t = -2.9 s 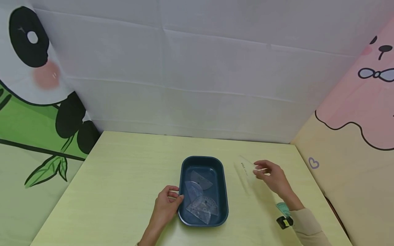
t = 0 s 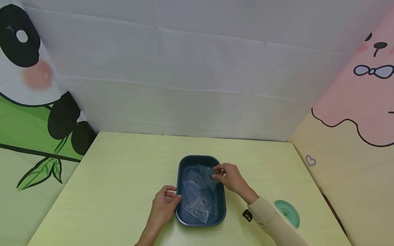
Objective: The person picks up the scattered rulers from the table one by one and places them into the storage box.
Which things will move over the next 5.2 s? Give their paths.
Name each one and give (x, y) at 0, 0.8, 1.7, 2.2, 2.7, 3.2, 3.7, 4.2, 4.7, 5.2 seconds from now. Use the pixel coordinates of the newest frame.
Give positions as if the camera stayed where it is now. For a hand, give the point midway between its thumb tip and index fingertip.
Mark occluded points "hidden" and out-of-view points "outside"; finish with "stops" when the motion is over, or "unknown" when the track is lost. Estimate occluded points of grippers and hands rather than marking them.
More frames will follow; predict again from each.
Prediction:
clear triangle ruler: (208, 175) (203, 180) (201, 183) stops
right hand: (207, 173) (201, 176) (198, 181) (199, 182) (200, 179) (200, 176) (206, 172) (215, 171) (224, 172) (231, 175)

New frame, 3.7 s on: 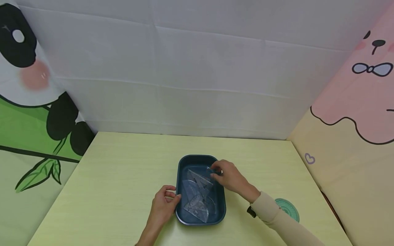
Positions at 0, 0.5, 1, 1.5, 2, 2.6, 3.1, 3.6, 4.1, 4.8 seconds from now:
right hand: (206, 172) (215, 170) (224, 172) (231, 175) (238, 178) (246, 183) (252, 186) (259, 190) (269, 197) (278, 203)

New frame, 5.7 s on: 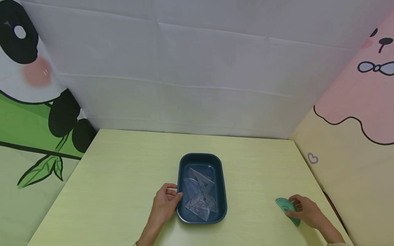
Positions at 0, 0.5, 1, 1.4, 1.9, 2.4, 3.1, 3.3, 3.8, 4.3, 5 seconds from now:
green translucent protractor: (288, 210) (288, 210) (288, 211) (287, 210) (285, 208) (279, 204) (272, 195) (270, 193) (264, 186) (256, 179) (245, 172)
right hand: (281, 205) (281, 206) (281, 205) (280, 204) (281, 201) (276, 196) (269, 188) (268, 186) (261, 180) (254, 173) (243, 166)

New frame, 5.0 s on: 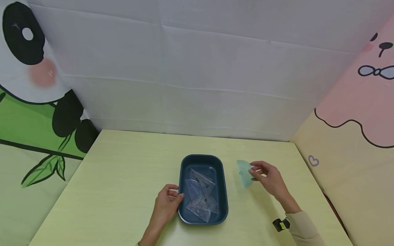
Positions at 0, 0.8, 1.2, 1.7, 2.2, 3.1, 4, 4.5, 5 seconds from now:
green translucent protractor: (246, 173) (232, 168) (226, 166) (218, 167) (212, 169) (206, 172) (204, 175) (200, 167) (200, 168)
left hand: (176, 191) (176, 191) (176, 191) (176, 190) (176, 191) (176, 191) (176, 190) (172, 180) (172, 179)
right hand: (244, 168) (231, 162) (225, 161) (218, 162) (211, 163) (204, 166) (202, 167) (200, 161) (202, 163)

